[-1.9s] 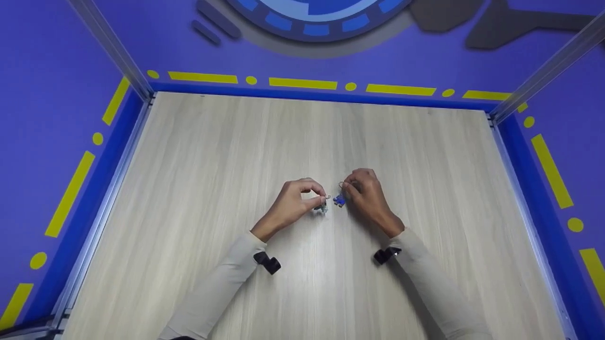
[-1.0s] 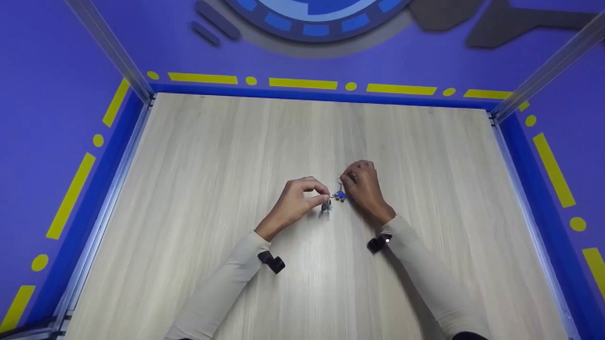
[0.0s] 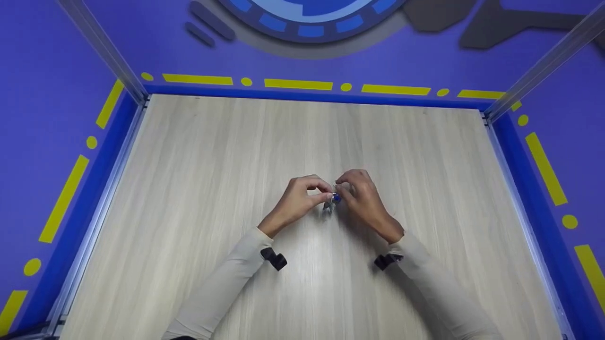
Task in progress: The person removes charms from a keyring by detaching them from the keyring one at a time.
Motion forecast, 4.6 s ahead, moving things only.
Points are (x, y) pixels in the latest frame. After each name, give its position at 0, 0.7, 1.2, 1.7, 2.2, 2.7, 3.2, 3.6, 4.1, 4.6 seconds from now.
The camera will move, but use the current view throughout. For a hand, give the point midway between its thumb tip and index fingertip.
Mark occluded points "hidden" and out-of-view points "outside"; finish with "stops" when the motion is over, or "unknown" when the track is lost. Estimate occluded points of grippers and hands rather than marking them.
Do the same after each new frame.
right hand: (340, 189) (335, 202) (338, 202) (343, 199) (341, 197) (338, 198) (341, 196) stops

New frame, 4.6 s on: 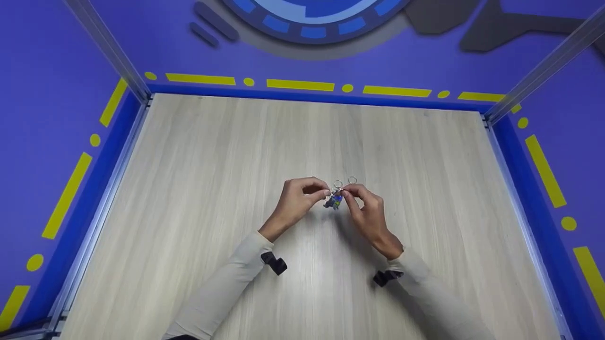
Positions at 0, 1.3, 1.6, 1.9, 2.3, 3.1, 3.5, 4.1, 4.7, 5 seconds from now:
right hand: (346, 195) (344, 199) (344, 200) stops

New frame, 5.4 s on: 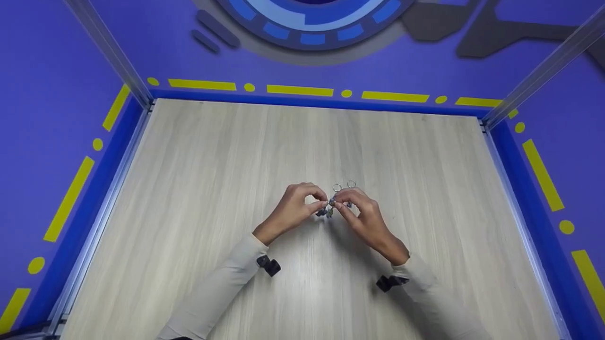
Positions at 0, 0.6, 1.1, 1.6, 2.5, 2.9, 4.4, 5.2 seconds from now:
light blue and yellow charm keychain: (330, 212) (332, 211) (327, 211) (324, 210) (318, 207) (319, 201) stops
small metal keyring: (328, 203) (327, 204) (324, 203) (320, 201) (315, 199) (313, 200) (318, 200) (321, 201)
left hand: (330, 206) (329, 206) (326, 205) (322, 203) (318, 202) (316, 203) (322, 202) (323, 203)
right hand: (339, 207) (340, 208) (337, 209) (333, 210) (327, 206) (329, 196) (323, 204) (327, 212)

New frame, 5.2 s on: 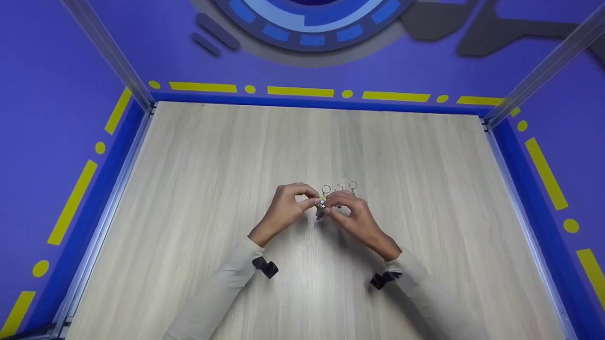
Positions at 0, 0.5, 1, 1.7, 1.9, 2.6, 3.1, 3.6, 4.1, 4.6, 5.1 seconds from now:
dark gray-blue charm keychain: (320, 212) (327, 212) (327, 211) (328, 210) (328, 212) (326, 208) (327, 211) (330, 207) (336, 206) stops
right hand: (328, 213) (333, 210) (334, 205) (336, 203) (335, 203) (338, 207) (340, 210) (342, 206) (348, 202) stops

